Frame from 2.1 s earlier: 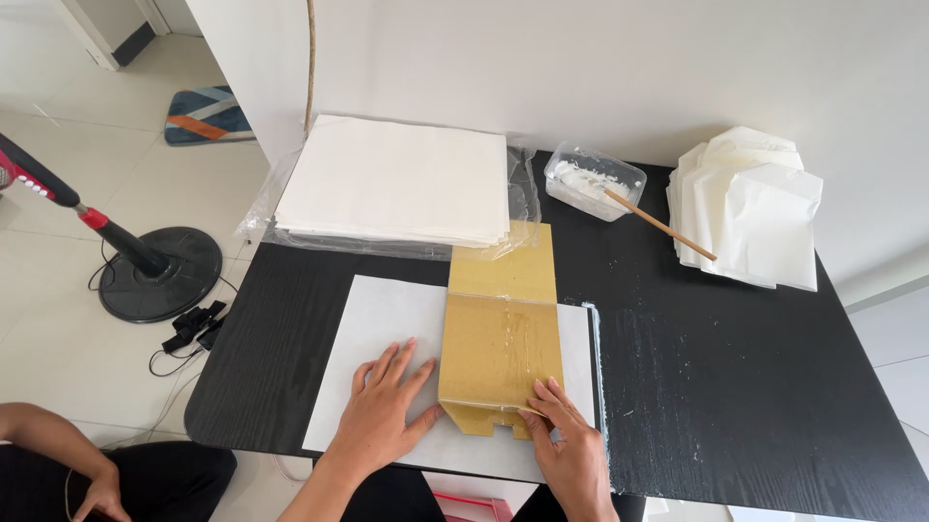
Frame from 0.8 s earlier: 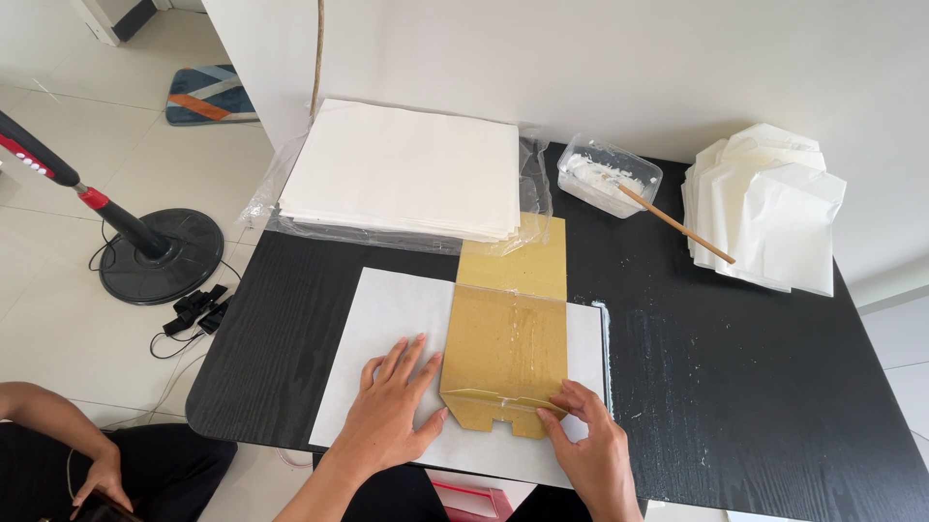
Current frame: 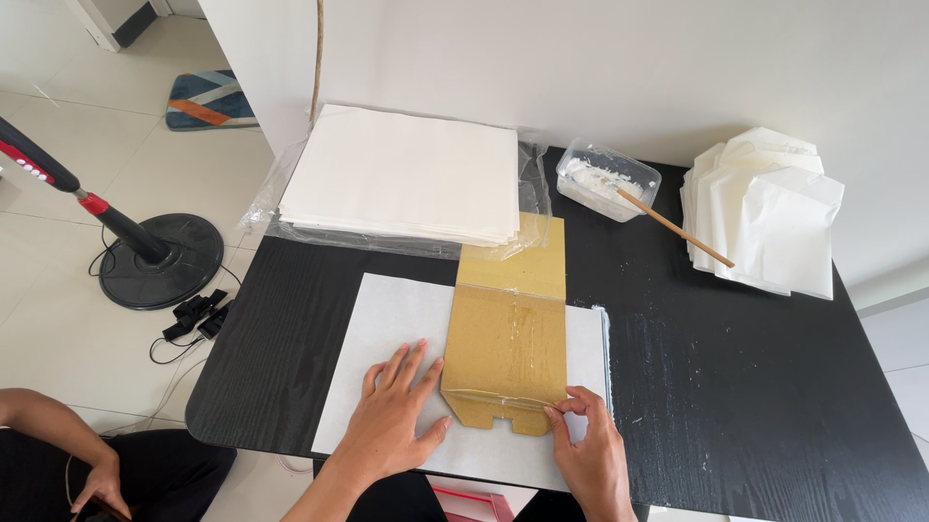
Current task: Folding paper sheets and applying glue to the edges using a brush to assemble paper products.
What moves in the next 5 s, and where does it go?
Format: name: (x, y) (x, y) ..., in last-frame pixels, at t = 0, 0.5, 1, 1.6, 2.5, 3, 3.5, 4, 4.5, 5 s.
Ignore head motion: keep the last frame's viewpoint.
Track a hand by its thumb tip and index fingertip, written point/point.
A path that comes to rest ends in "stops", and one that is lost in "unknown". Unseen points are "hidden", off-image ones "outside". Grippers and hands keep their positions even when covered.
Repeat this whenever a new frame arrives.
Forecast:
white paper sheet: (436, 358) (434, 357) (433, 357) (434, 358) (429, 371) (431, 370) (430, 371) (440, 372) (434, 372) (477, 376)
yellow cardboard template: (507, 325) (506, 328) (506, 329) (507, 329) (504, 327) (505, 326) (505, 326) (508, 323) (508, 324) (511, 277)
left hand: (449, 421)/(440, 363) (449, 420)/(437, 362) (449, 421)/(438, 362) (449, 422)/(447, 367) (359, 459)/(335, 378) (388, 482)/(363, 371) (406, 483)/(362, 371) (429, 468)/(437, 379) (407, 400)/(349, 326) (454, 335)/(420, 300)
right hand: (549, 414)/(566, 392) (547, 419)/(560, 393) (552, 421)/(559, 390) (553, 427)/(562, 387) (551, 417)/(563, 395) (554, 425)/(544, 406) (548, 435)/(544, 415) (537, 442)/(540, 412) stops

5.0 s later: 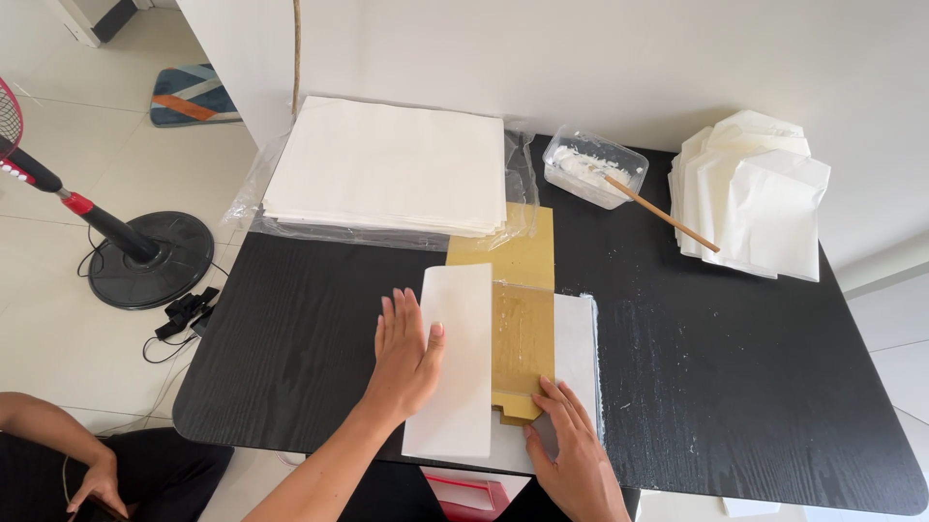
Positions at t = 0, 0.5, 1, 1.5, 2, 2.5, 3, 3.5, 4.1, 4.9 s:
white paper sheet: (464, 365) (505, 376) (509, 378) (509, 376) (508, 378) (505, 381) (507, 376) (507, 379) (493, 376) (490, 377)
left hand: (440, 325)/(407, 292) (498, 341)/(458, 307) (511, 358)/(466, 308) (488, 365)/(465, 318) (426, 505)/(430, 445) (458, 375)/(464, 326) (478, 385)/(483, 308) (473, 395)/(483, 307) (476, 398)/(499, 321) (536, 363)/(526, 297)
right hand: (528, 431)/(531, 399) (552, 443)/(531, 396) (549, 384)/(541, 369) (513, 330)/(524, 292) (515, 331)/(525, 293) (505, 336)/(550, 276) (504, 333)/(552, 269) (554, 318)/(591, 273) (537, 320)/(545, 279) (547, 382)/(553, 339)

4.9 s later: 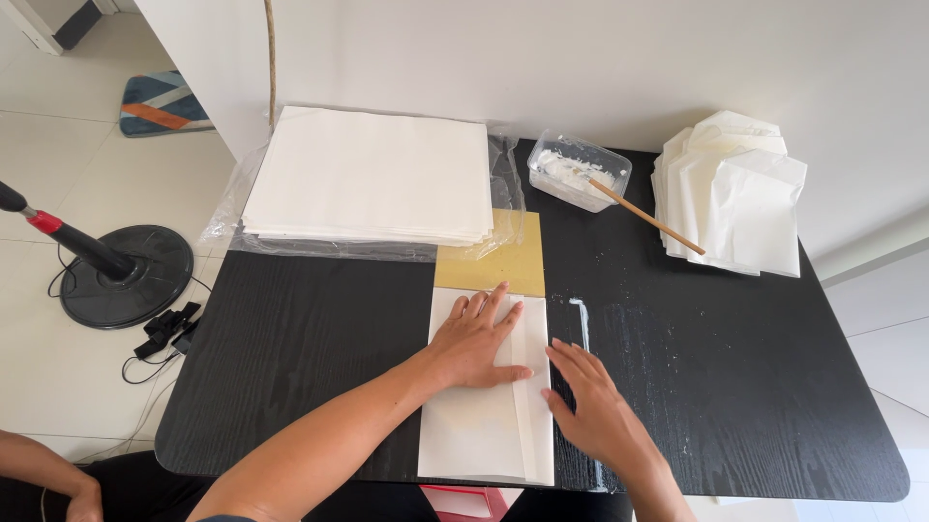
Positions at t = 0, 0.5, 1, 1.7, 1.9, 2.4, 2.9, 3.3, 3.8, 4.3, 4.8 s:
left hand: (534, 372)/(521, 305) (530, 365)/(529, 309) (532, 365)/(533, 309) (537, 404)/(525, 318) (530, 415)/(524, 312) (521, 422)/(522, 349) (522, 414)/(525, 356) (528, 398)/(529, 349) (529, 415)/(527, 324) (539, 398)/(524, 319) (535, 409)/(524, 323)
right hand: (546, 391)/(549, 347) (541, 436)/(542, 393) (550, 395)/(541, 360) (546, 346)/(544, 313) (543, 386)/(547, 333) (542, 416)/(537, 374) (537, 414)/(531, 370) (536, 415)/(534, 368) (532, 443)/(536, 365) (526, 387)/(527, 332) (522, 383)/(530, 328)

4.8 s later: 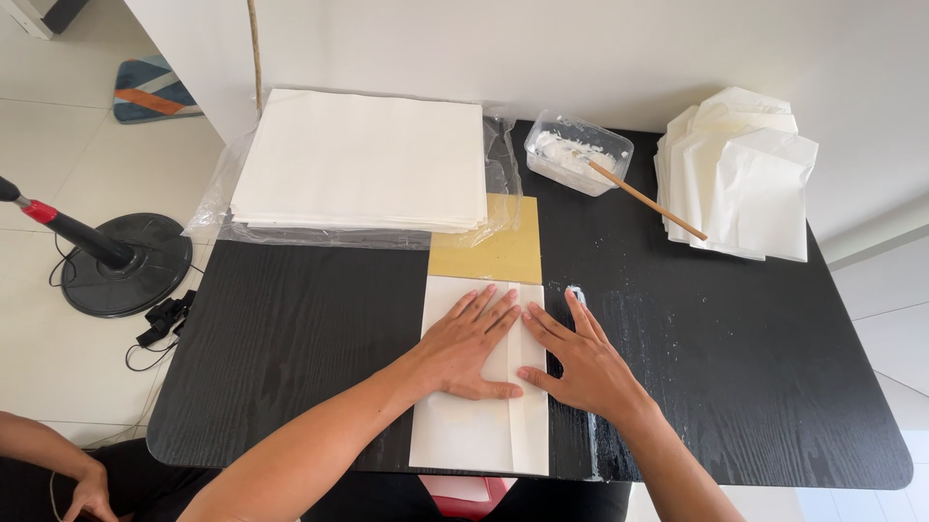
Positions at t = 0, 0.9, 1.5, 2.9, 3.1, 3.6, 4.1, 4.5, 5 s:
white paper sheet: (482, 373) (481, 373) (483, 375) (503, 383) (502, 382) (504, 376) (504, 374) (503, 360) (499, 341)
wooden glue brush: (639, 196) (639, 196) (639, 196) (639, 196) (639, 196) (639, 196) (642, 195) (660, 158) (645, 150)
left hand: (528, 401)/(519, 313) (518, 412)/(521, 308) (520, 412)/(522, 309) (559, 378)/(578, 338) (569, 383)/(578, 352) (564, 377)/(580, 352) (566, 378)/(580, 351) (565, 376)/(580, 349) (553, 379)/(579, 351)
right hand: (516, 375)/(525, 318) (538, 455)/(541, 377) (541, 373)/(540, 326) (589, 465)/(592, 429) (584, 462)/(584, 436) (681, 329)/(708, 306) (645, 209)/(663, 201) (658, 152)/(652, 153) (642, 143)/(636, 150)

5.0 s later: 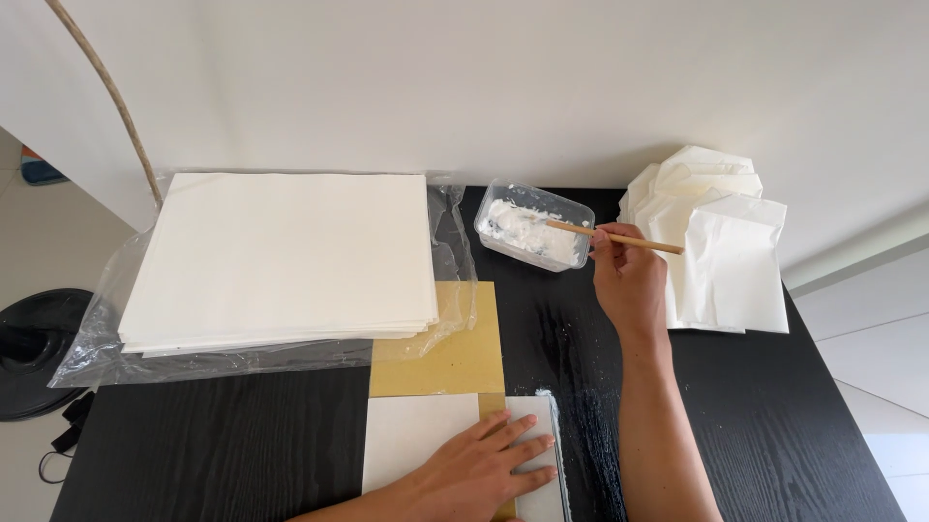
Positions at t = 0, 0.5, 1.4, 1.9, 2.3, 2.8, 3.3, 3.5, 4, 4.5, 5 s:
white paper sheet: (460, 471) (461, 473) (461, 476) (460, 472) (460, 472) (461, 477) outside stops
wooden glue brush: (604, 235) (615, 232) (623, 235) (631, 235) (634, 234) (695, 238) (769, 406) (737, 496) (685, 513) (673, 509) (671, 508)
left hand: (526, 520)/(553, 474) (521, 521)/(546, 460) stops
right hand: (601, 233)/(594, 237) (612, 226)/(608, 231) (615, 231)/(610, 234) (618, 231)/(611, 236) (626, 228)/(621, 235) (717, 223)/(690, 243) (735, 389)/(745, 387) (691, 473)/(697, 473) (632, 482)/(650, 487) (622, 475)/(641, 483) (620, 476)/(637, 480)

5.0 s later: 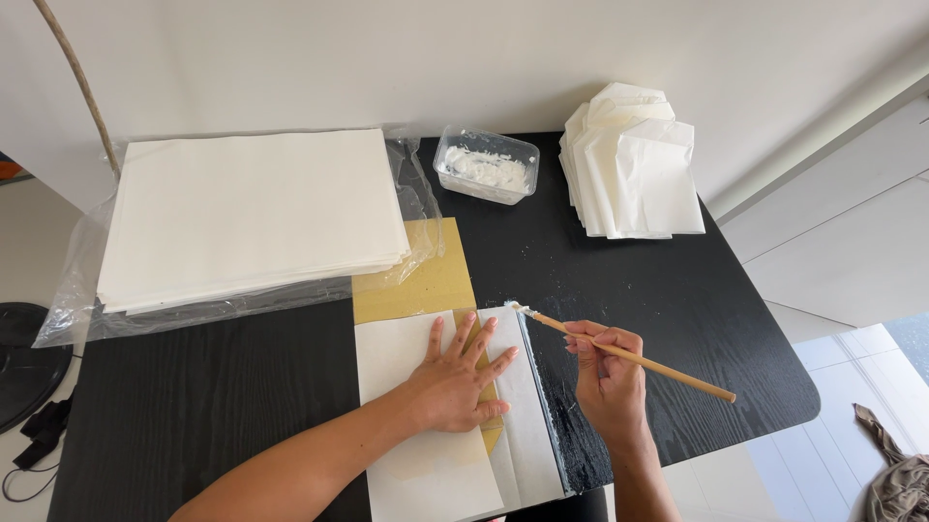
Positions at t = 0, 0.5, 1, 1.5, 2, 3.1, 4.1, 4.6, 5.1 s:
wooden glue brush: (624, 352) (632, 355) (635, 346) (633, 340) (627, 331) (623, 337) (639, 355) (633, 358) (667, 386)
right hand: (583, 342)/(597, 341) (587, 348)/(604, 346) (587, 340)/(602, 341) (587, 340)/(602, 339) (583, 336)/(597, 336) (580, 343)/(593, 340) (594, 365)/(606, 364) (584, 349)/(598, 348) (607, 373)/(624, 374)

